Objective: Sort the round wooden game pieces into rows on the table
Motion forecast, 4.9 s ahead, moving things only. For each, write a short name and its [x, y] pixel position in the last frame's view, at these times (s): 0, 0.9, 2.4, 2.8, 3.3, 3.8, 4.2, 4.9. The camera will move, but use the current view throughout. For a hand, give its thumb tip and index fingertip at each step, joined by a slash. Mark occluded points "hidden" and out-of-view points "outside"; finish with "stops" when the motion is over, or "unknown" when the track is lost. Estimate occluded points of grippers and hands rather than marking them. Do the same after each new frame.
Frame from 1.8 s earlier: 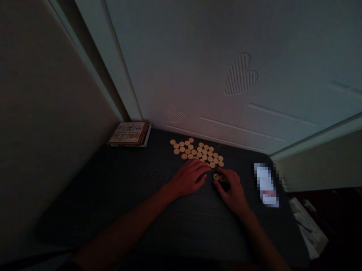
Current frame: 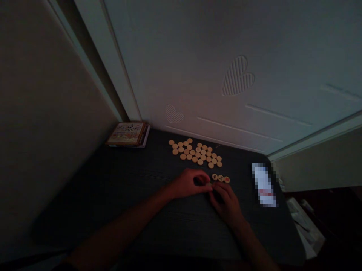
round wooden game piece with dark character: [208, 184] hidden [212, 187] [212, 187] [215, 184] [210, 176] stops
left hand: [211, 190]/[210, 183] [211, 189]/[211, 188] [209, 189]/[210, 191] [209, 190]/[211, 191] [211, 187]/[210, 189] [207, 178]/[204, 184] [208, 179]/[203, 184] [208, 181]/[207, 183]
right hand: [213, 195]/[211, 187] [210, 196]/[208, 186] [211, 194]/[211, 184] [212, 194]/[213, 187] [215, 191]/[217, 182] [211, 182]/[212, 173] [210, 181]/[211, 173] [219, 179]/[217, 175]

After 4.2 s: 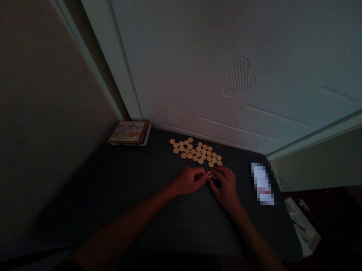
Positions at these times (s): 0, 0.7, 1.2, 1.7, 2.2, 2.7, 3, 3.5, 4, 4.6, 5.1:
round wooden game piece with red character: [219, 163] [219, 163] [219, 163] [219, 163] [219, 163] [219, 163] [219, 163] [219, 163] [219, 163] [227, 167] [222, 172]
left hand: [208, 177]/[204, 183] [209, 179]/[208, 182] [206, 180]/[209, 178] stops
right hand: [211, 179]/[211, 172] [219, 178]/[217, 174] [222, 182]/[222, 178] [222, 182]/[222, 178] [222, 182]/[221, 178] [225, 184]/[223, 176] [225, 183]/[223, 175] [226, 182]/[224, 174] [225, 175]/[219, 165] [229, 170]/[225, 166] [232, 170]/[228, 167]

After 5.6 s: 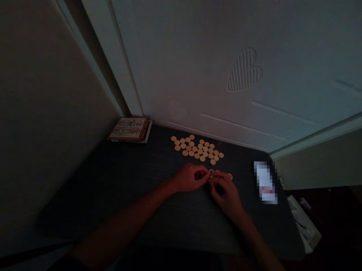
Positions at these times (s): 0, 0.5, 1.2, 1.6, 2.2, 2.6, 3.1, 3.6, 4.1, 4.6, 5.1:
round wooden game piece with red character: [219, 175] [212, 180] hidden hidden [210, 182] [210, 181] stops
left hand: [209, 177]/[209, 178] [210, 182]/[207, 181] [211, 188]/[202, 185] [211, 187]/[200, 185] [210, 179]/[202, 185] [209, 180]/[203, 183] stops
right hand: [213, 186]/[209, 183] [211, 184]/[210, 179] [208, 190]/[207, 183] [208, 189]/[207, 183] [208, 187]/[209, 179] [209, 186]/[210, 176] stops

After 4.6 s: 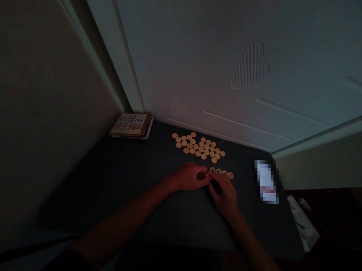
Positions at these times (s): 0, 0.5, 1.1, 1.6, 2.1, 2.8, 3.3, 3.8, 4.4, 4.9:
round wooden game piece with red character: [209, 177] [209, 177] [210, 177] [209, 177] [213, 174] [207, 169] stops
left hand: [209, 179]/[203, 180] [208, 178]/[204, 180] [209, 177]/[202, 181] [208, 179]/[203, 182] [206, 177]/[205, 180] [203, 168]/[203, 174] [203, 167]/[202, 174] [206, 175]/[207, 171] [206, 173]/[208, 170] [205, 172]/[208, 169]
right hand: [210, 184]/[209, 173] [210, 184]/[209, 173] [210, 183]/[210, 173] [210, 184]/[209, 179] [214, 180]/[214, 174] [208, 175]/[206, 171] [208, 175]/[206, 171] [219, 174]/[217, 172] [217, 176]/[218, 167] [218, 174]/[219, 167]

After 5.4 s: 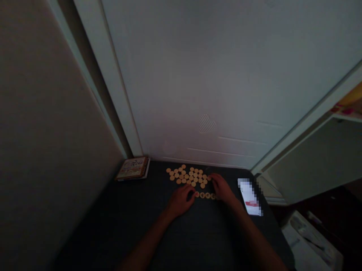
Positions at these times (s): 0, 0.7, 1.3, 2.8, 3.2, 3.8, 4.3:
round wooden game piece: [209, 178] [207, 181] [195, 205] [191, 203] [193, 203] [193, 202] [191, 205]
left hand: [194, 195]/[196, 194] [191, 190]/[193, 192] [188, 200]/[190, 204] [192, 207]/[192, 210] [193, 206]/[193, 210] [193, 206]/[190, 212] [189, 204]/[189, 211]
right hand: [214, 181]/[209, 177] [208, 183]/[206, 180] [197, 210]/[195, 203] [194, 213]/[190, 204] [197, 208]/[193, 202] [197, 205]/[193, 202] [193, 211]/[191, 201]

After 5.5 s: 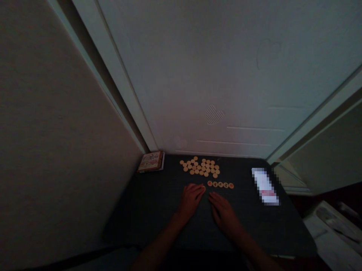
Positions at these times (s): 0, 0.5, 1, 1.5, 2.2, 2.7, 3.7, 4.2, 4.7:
round wooden game piece with red character: [192, 172] [192, 172] [192, 172] [190, 176] hidden hidden hidden [213, 196] [214, 195]
left hand: [204, 192]/[207, 190] [205, 187]/[208, 184] [202, 183]/[204, 175] [194, 189]/[193, 177] [205, 209]/[208, 205] [207, 212]/[212, 209] stops
right hand: [215, 208]/[207, 198] [221, 214]/[214, 209] [226, 211]/[221, 208] [226, 209]/[221, 206] [209, 213]/[203, 206] [214, 211]/[211, 201] [217, 201]/[210, 196] [213, 200]/[211, 199] [213, 200]/[212, 195]

